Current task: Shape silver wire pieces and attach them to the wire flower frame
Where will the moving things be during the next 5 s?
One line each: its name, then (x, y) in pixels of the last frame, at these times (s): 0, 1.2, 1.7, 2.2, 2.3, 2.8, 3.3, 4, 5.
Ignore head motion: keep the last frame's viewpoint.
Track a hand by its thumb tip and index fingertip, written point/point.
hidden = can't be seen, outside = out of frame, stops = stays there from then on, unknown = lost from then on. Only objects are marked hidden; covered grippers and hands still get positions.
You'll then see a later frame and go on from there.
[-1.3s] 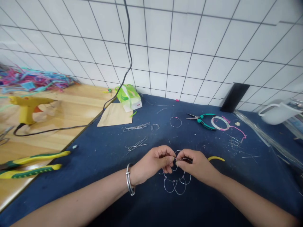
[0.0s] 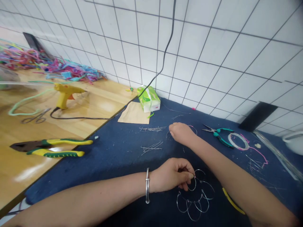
silver wire flower frame: (195, 194) (195, 195) (195, 195) (195, 196) (195, 196) (196, 195) (198, 186) (200, 192) (208, 193)
small curved silver wire piece: (169, 134) (173, 140) (175, 143) (176, 143) (176, 143) (174, 141) (194, 140) (223, 183) (231, 182)
small curved silver wire piece: (169, 136) (172, 142) (173, 144) (173, 143) (173, 143) (166, 147) stops
left hand: (194, 177)/(195, 179) (195, 177)/(195, 178) (195, 177)/(195, 178) (195, 177)/(195, 179) (195, 177)/(195, 179) (195, 178)/(195, 180) (195, 170)/(194, 171) (199, 177)/(199, 173) (203, 185)/(203, 177)
right hand: (172, 132)/(172, 132) (179, 137)/(173, 137) (181, 137)/(177, 137) (183, 143)/(182, 143) (184, 141)/(182, 142) (181, 141)/(174, 138) (196, 140)/(196, 142) (216, 188)/(221, 196) (225, 187)/(224, 190)

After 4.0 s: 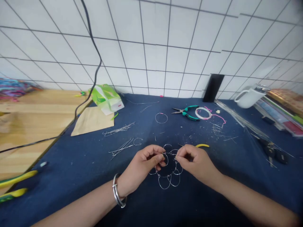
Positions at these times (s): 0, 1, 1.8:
silver wire flower frame: (167, 167) (173, 165) (184, 160)
small curved silver wire piece: (173, 152) (178, 149) (188, 145)
left hand: (164, 155)/(165, 152) (168, 160)/(169, 153) (186, 153)/(186, 149)
right hand: (180, 158)/(183, 163) (186, 154)/(186, 157) (195, 149)/(195, 154)

